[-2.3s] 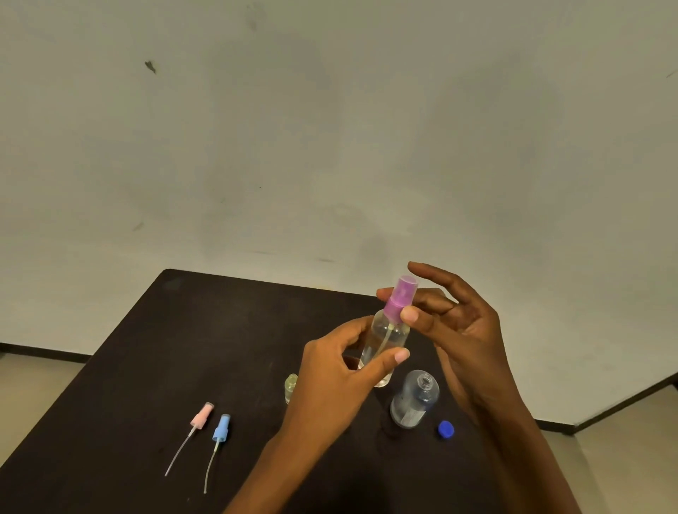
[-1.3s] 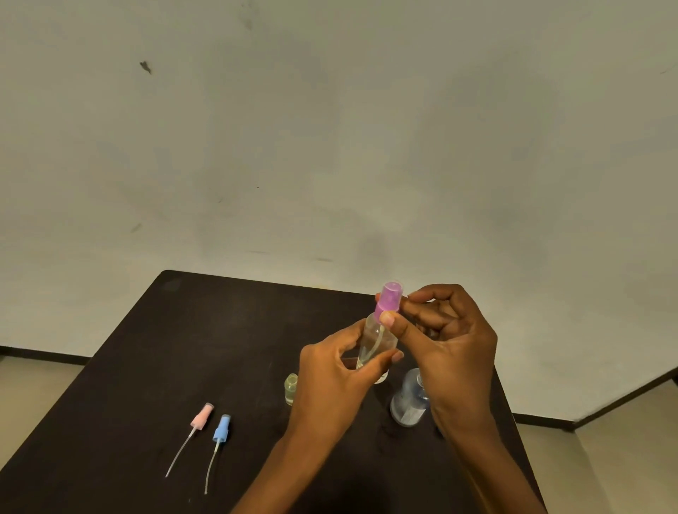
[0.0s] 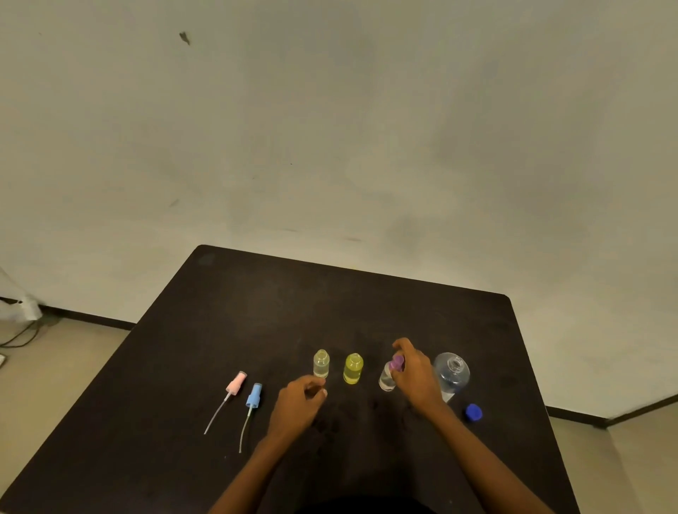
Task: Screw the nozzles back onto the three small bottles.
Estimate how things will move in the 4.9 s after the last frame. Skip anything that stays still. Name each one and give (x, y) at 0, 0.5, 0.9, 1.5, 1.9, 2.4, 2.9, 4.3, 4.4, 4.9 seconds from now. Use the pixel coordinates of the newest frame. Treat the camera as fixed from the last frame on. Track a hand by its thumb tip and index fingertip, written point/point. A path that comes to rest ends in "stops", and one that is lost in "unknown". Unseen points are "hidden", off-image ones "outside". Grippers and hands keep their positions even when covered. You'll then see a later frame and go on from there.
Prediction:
blue spray nozzle: (254, 397) (258, 391) (277, 382) (355, 378) (400, 361) (414, 354) (462, 293) (422, 285) (420, 289) (419, 293)
small bottle of yellow liquid: (353, 369) (353, 369) (353, 369) (353, 369) (354, 367) (354, 365) (375, 326) (392, 328) stops
left hand: (324, 391)/(325, 380) (269, 408)/(256, 378) (287, 382)/(277, 369) (366, 394)/(357, 363) (367, 383)/(347, 337) (360, 372)/(356, 361) (391, 333)/(381, 307) (417, 328)/(406, 298) stops
right hand: (394, 365)/(393, 347) (373, 345)/(374, 325) (381, 345)/(376, 334) (349, 386)/(349, 371) (389, 371)/(396, 348) (402, 369)/(410, 346) (444, 304)/(455, 282) (413, 282)/(416, 240) (406, 285)/(414, 243) (400, 295)/(410, 246)

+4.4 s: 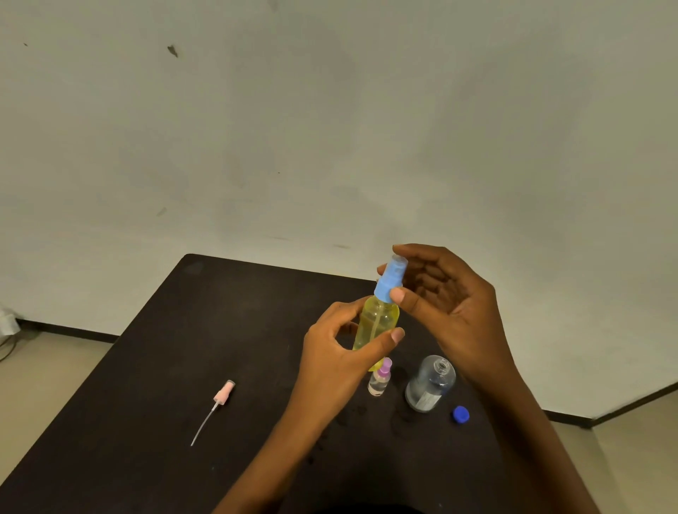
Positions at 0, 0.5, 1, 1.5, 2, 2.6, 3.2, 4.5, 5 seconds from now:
blue spray nozzle: (391, 280) (389, 285) (397, 285) (390, 288) (393, 289) (391, 291) (391, 292) stops
right hand: (389, 286)/(395, 246) (383, 296)/(392, 249) (385, 301)/(399, 253) (401, 295)/(405, 245) (386, 295)/(400, 244) (401, 293)/(400, 245) (399, 296)/(395, 247) (394, 300)/(396, 249) (384, 310)/(400, 263)

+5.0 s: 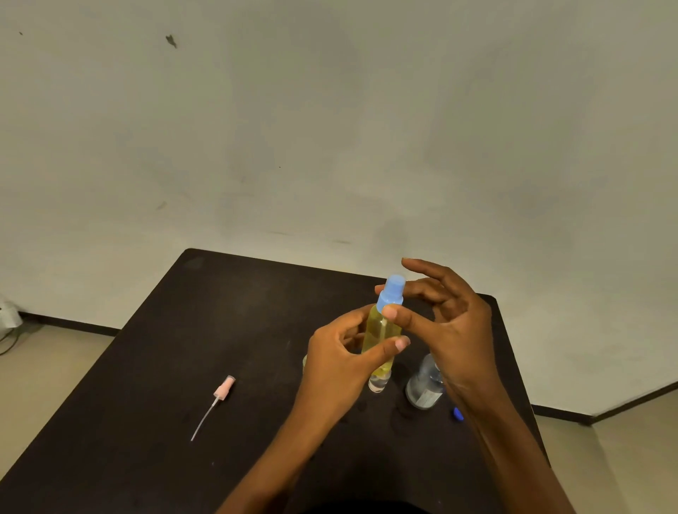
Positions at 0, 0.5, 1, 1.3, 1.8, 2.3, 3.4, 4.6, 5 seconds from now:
blue spray nozzle: (391, 295) (391, 295) (387, 292) (384, 294) (395, 298) (388, 297) (347, 358) stops
small bottle of yellow liquid: (380, 336) (377, 337) (375, 335) (372, 334) (379, 342) (367, 335) (341, 373) stops
pink spray nozzle: (224, 389) (224, 389) (224, 389) (224, 389) (224, 389) (224, 389) (224, 389) (228, 384) (272, 380)
left hand: (405, 338)/(392, 301) (404, 338)/(390, 304) (400, 337)/(388, 303) (396, 333)/(385, 304) (404, 346)/(398, 317) (387, 338)/(382, 306) (289, 383)/(296, 372) (234, 393)/(230, 373) (276, 385)/(277, 367)
right hand: (385, 308)/(402, 261) (372, 300)/(410, 241) (377, 304)/(395, 259) (371, 304)/(402, 260) (376, 309)/(373, 298) (360, 302)/(371, 301) (344, 355)/(346, 350) (315, 411)/(312, 382) (319, 404)/(313, 385)

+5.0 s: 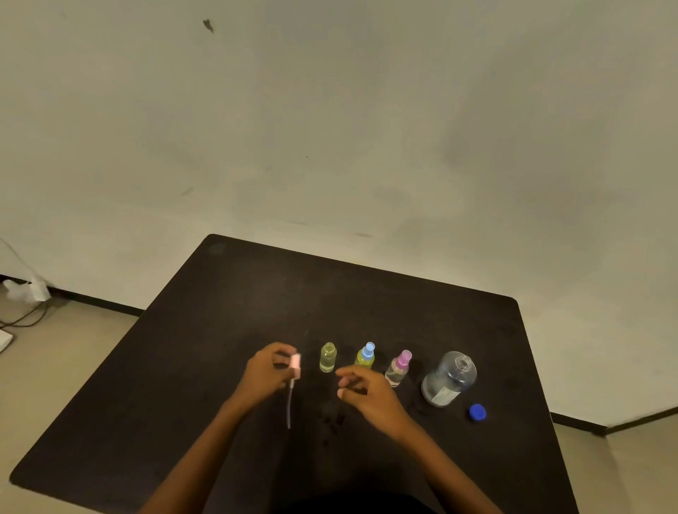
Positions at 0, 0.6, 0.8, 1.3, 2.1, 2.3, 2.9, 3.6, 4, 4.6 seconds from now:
pink spray nozzle: (295, 367) (346, 378) (357, 382) (367, 386) (488, 235) (484, 224) (424, 292) (422, 298) stops
small bottle of pale yellow liquid: (327, 357) (327, 357) (327, 357) (326, 357) (361, 331) (376, 333) (394, 335) (394, 339) (397, 341) (400, 342)
left hand: (295, 372)/(297, 354) (349, 371)/(343, 356) (322, 359)/(316, 342) (332, 364)/(327, 347) (370, 332)/(365, 305) (386, 337)/(378, 307) (399, 333)/(393, 306) (399, 336)/(394, 306) (406, 337)/(399, 308) (409, 339)/(403, 308)
right hand: (337, 394)/(333, 374) (341, 390)/(340, 366) (352, 395)/(353, 367) (358, 400)/(363, 372) (464, 245)/(493, 211) (449, 240)/(487, 196) (396, 308)/(405, 256) (409, 308)/(429, 242) (408, 307)/(423, 248) (410, 306)/(423, 249)

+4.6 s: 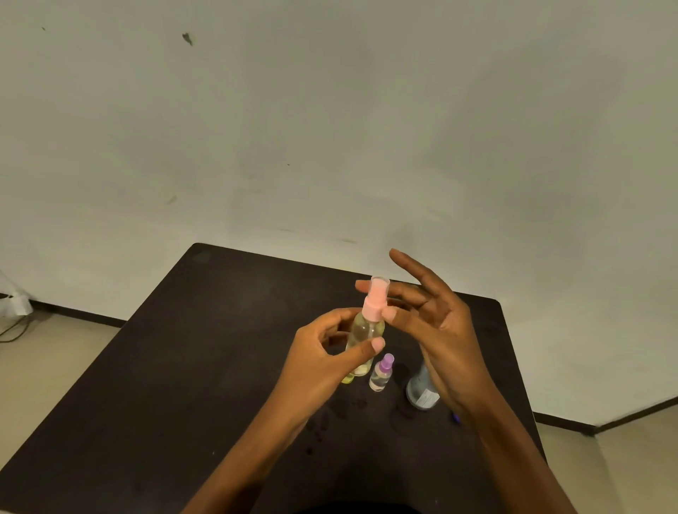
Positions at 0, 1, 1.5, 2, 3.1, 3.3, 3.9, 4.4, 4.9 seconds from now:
right hand: (378, 307)/(392, 252) (379, 311)/(392, 257) (373, 310)/(390, 251) (365, 315)/(384, 260) (390, 311)/(391, 263) (374, 315)/(389, 266) (389, 308)/(392, 263) (381, 311)/(384, 259) (377, 315)/(383, 274)

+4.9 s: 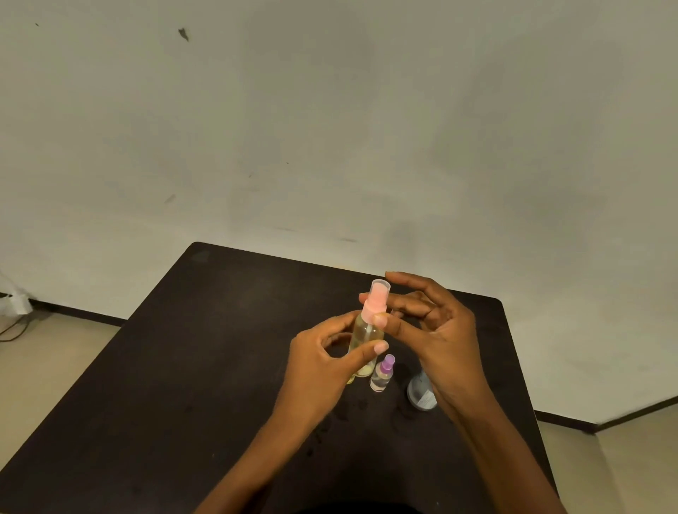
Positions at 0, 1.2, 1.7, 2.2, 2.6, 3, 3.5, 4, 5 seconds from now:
pink spray nozzle: (375, 302) (383, 302) (386, 317) (401, 338) (397, 338) (351, 306) (312, 350) (318, 349) (322, 349)
small bottle of pale yellow liquid: (364, 343) (366, 349) (360, 376) (368, 367) (365, 366) (346, 347) (311, 366) (317, 362) (318, 364)
left hand: (386, 346)/(375, 306) (384, 351)/(390, 320) (390, 361)/(402, 346) (393, 381)/(400, 378) (387, 374)/(395, 354) (367, 337)/(358, 318) (320, 370)/(312, 351) (324, 366)/(321, 348) (318, 337)/(312, 316)
right hand: (377, 319)/(383, 277) (385, 318)/(385, 267) (376, 340)/(373, 302) (362, 337)/(380, 368) (363, 338)/(377, 362) (364, 313)/(377, 319) (386, 385)/(390, 390) (370, 375)/(380, 374) (387, 432)/(391, 417)

